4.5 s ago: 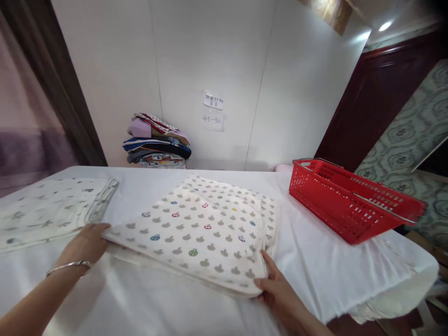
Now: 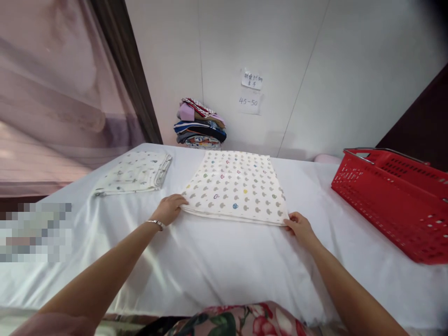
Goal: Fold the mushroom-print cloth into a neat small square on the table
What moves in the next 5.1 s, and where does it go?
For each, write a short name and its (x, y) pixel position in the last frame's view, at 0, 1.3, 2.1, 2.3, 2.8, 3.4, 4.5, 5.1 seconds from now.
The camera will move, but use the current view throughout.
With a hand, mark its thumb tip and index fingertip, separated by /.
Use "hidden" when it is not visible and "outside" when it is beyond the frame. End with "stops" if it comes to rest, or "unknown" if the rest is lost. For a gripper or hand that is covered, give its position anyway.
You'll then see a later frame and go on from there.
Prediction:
left hand: (177, 207)/(188, 204) (222, 207)/(223, 210) (224, 213)/(228, 211) (225, 212)/(227, 212) (224, 212)/(226, 215) (225, 214)/(224, 219) (229, 218)/(228, 222) (227, 215)/(229, 217)
right hand: (284, 220)/(288, 220) (260, 213)/(255, 211) (256, 217)/(251, 215) (257, 215)/(252, 215) (258, 218)/(254, 219) (259, 220)/(253, 218) (255, 220)/(249, 220) (271, 214)/(266, 214)

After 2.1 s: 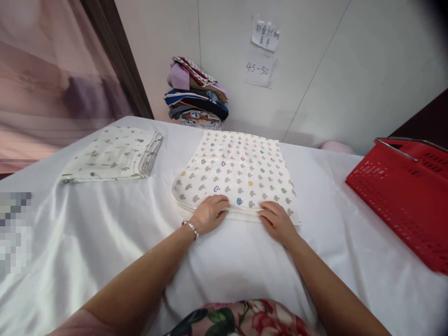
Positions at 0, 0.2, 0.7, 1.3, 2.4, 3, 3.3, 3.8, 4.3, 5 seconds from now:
left hand: (225, 210)/(230, 207) (227, 210)/(228, 209) (226, 210)/(227, 213) (227, 213)/(225, 217) (231, 217)/(230, 221) (229, 214)/(232, 215) (230, 214)/(232, 215) (230, 214)/(232, 216) (232, 217)/(234, 216) (232, 213)/(233, 215)
right hand: (264, 217)/(258, 214) (265, 215)/(258, 214) (267, 219)/(260, 219) (266, 221)/(259, 217) (262, 220)/(255, 219) (281, 214)/(275, 213) (300, 213)/(301, 222) (298, 212)/(303, 220) (295, 223)/(292, 220) (293, 218)/(289, 218)

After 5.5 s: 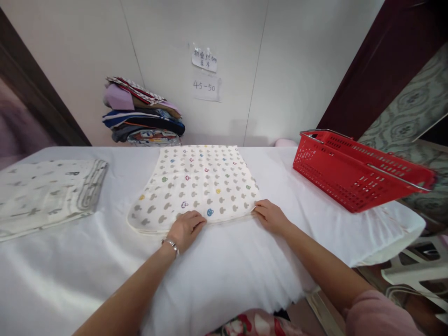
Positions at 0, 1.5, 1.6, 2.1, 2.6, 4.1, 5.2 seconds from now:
white mushroom-print cloth: (196, 184) (197, 184) (197, 185) (198, 184) (197, 185) (199, 186) (230, 194)
left hand: (204, 222)/(206, 224) (204, 223)/(207, 223) (204, 223)/(207, 223) (203, 222)/(209, 220) (202, 226)/(212, 225) (201, 230)/(208, 225) (216, 251)/(219, 249)
right hand: (258, 214)/(254, 215) (249, 217)/(246, 218) (249, 218)/(246, 218) (241, 218)/(238, 221) (243, 223)/(239, 224) (261, 212)/(266, 216) (292, 201)/(293, 193)

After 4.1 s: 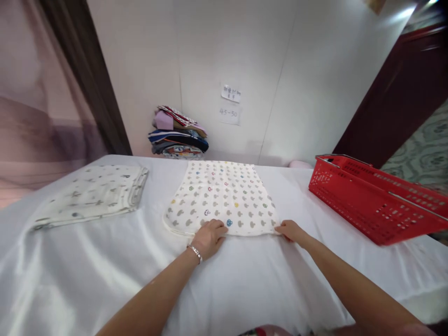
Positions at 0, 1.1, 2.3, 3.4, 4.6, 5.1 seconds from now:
white mushroom-print cloth: (221, 196) (247, 207) stops
left hand: (221, 236)/(227, 233) (234, 259)/(237, 257) (217, 255)/(215, 245) (215, 261)/(217, 261) (216, 255)/(218, 254) (214, 258)/(217, 255)
right hand: (276, 228)/(282, 232) (308, 221)/(310, 214) (226, 246)/(226, 255) (227, 255)/(218, 258) (227, 250)/(223, 250) (228, 251)/(222, 246)

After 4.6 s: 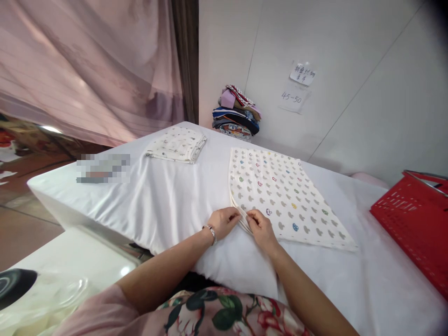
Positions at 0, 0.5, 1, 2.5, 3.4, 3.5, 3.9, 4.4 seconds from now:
white mushroom-print cloth: (279, 193) (278, 194) (277, 194) (277, 192) (276, 193) (276, 192) (275, 191) (271, 186)
right hand: (249, 218)/(246, 217) (250, 219)/(246, 214) (245, 224)/(242, 217) (250, 223)/(246, 209) (250, 223)/(244, 210) (250, 223)/(244, 209) (248, 224)/(246, 207) (276, 236)/(268, 229)

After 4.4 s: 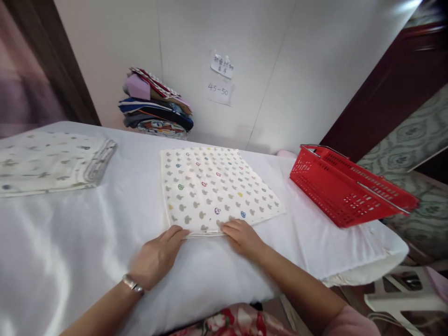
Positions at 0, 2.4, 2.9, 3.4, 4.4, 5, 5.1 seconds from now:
right hand: (230, 235)/(221, 231) (202, 167)/(205, 161) (205, 159)/(208, 157) unknown

